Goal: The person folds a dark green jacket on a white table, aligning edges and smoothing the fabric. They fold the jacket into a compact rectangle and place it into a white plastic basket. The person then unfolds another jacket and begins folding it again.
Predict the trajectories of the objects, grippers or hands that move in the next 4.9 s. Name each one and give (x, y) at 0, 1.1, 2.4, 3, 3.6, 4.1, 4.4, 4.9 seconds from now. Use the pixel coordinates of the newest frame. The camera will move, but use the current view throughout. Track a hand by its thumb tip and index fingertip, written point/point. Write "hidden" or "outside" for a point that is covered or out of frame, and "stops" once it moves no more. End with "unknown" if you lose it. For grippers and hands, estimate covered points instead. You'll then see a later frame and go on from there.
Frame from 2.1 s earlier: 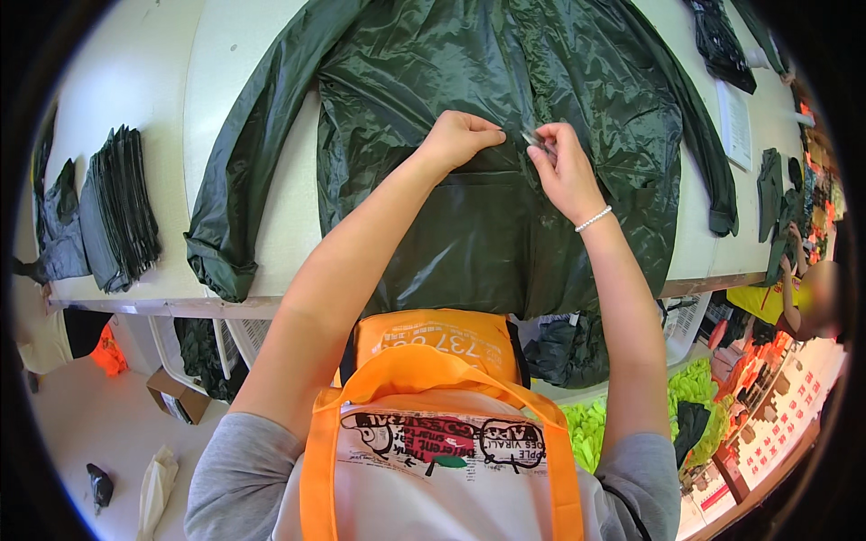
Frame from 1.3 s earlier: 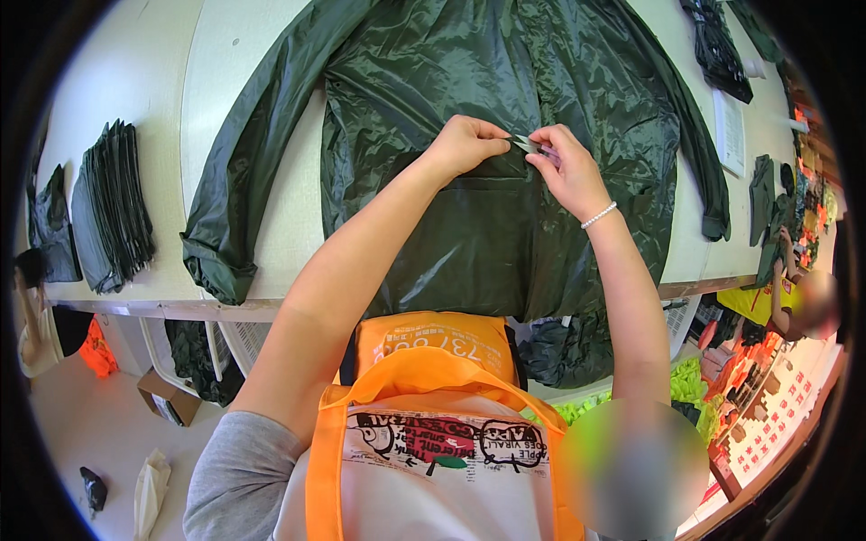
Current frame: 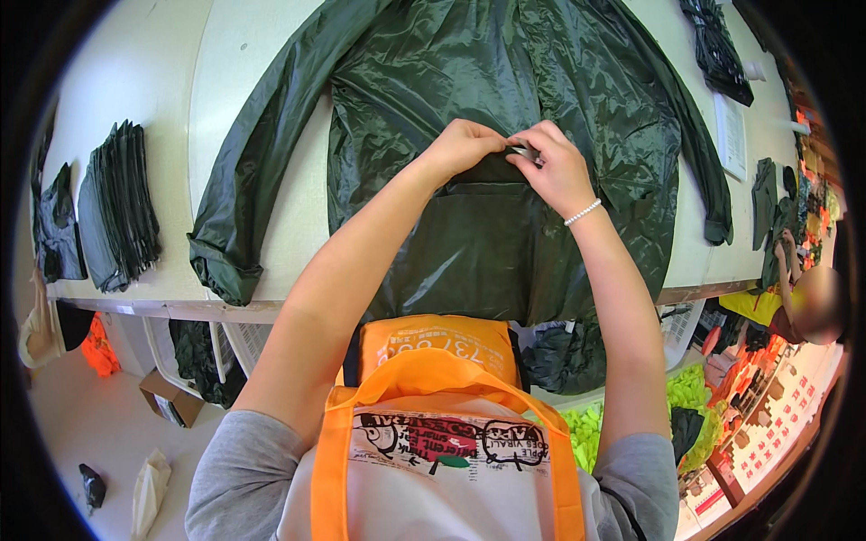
dark green jacket: (506, 119) (511, 109) (524, 111) (523, 129) (520, 131) (501, 127) (485, 139) (449, 215)
small thread snips: (525, 153) (519, 150) (530, 151) (527, 183) (521, 195) (524, 181) (497, 219) (387, 265)
left hand: (501, 146)/(505, 146) (500, 151)/(503, 151) (504, 209)/(508, 188) (502, 199)/(506, 184) (503, 178)/(500, 174) (439, 299)/(427, 302) (235, 283)/(222, 290) (338, 342)/(339, 331)
right hand: (515, 156)/(519, 143) (522, 159)/(528, 147) (518, 149)/(527, 156) (514, 189)/(518, 193) (519, 202)/(529, 197) (501, 197)/(506, 166) (485, 227)/(482, 218) (358, 277)/(358, 248)

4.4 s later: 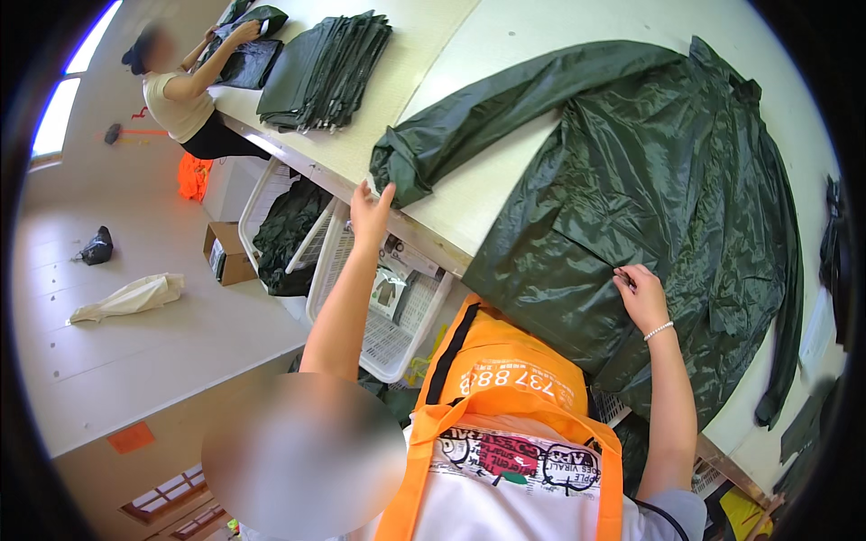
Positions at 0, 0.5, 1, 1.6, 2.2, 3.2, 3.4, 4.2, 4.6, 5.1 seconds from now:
dark green jacket: (652, 214) (628, 223) (650, 227) (644, 227) (658, 220) (659, 218) (659, 217) (657, 237) (650, 234) (645, 235)
small thread snips: (628, 280) (556, 239) (590, 292) (564, 275) (570, 236) (607, 241) (629, 226) (637, 279) (640, 310) (592, 315)
left hand: (399, 188)/(380, 187) (469, 275)/(485, 261) (507, 278)/(521, 261) (530, 255)/(543, 240) (543, 210)/(546, 209) (532, 189)/(535, 193) (452, 273)/(439, 266) (494, 163)/(480, 159) (485, 245)/(476, 236) (470, 242)/(456, 234)
right hand: (616, 280)/(618, 272) (530, 233)/(541, 215) (570, 277)/(577, 270) (559, 270)/(559, 260) (563, 245)/(577, 234) (573, 244)/(590, 222) (594, 212)/(621, 217) (556, 251)/(567, 254) (623, 288)/(635, 301) (563, 303)/(585, 297)

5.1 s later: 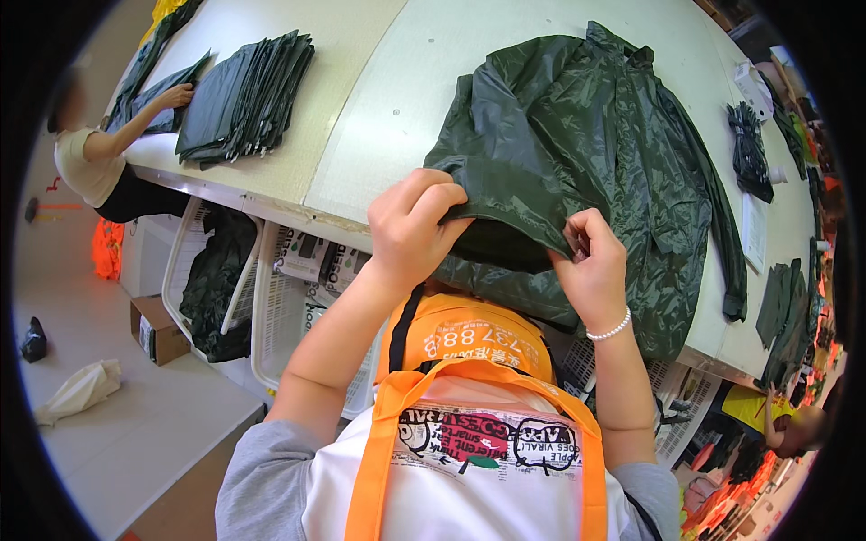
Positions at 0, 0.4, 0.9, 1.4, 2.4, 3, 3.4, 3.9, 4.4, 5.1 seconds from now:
dark green jacket: (595, 173) (595, 171) (590, 170) (638, 199) (639, 204) (632, 196) (628, 192) (622, 195) (632, 194) (622, 191)
small thread snips: (579, 245) (536, 228) (517, 234) (671, 308) (695, 252) (685, 275) (689, 277) (682, 271) (673, 256) (639, 255)
left hand: (457, 208)/(452, 195) (479, 221)/(474, 213) (434, 226)/(429, 209) (558, 261)/(561, 245) (669, 262)/(676, 251) (676, 265)/(681, 261) (678, 258)/(677, 257) (679, 258)/(677, 257) (600, 334)/(589, 329) (626, 230)/(621, 229)
right hand: (550, 245)/(569, 232) (533, 238)/(539, 222) (509, 249)/(523, 230) (666, 303)/(665, 296) (684, 245)/(682, 250) (678, 265)/(679, 270) (686, 276)/(690, 274) (680, 273)/(684, 273) (666, 256)/(676, 236) (638, 234)/(628, 247)

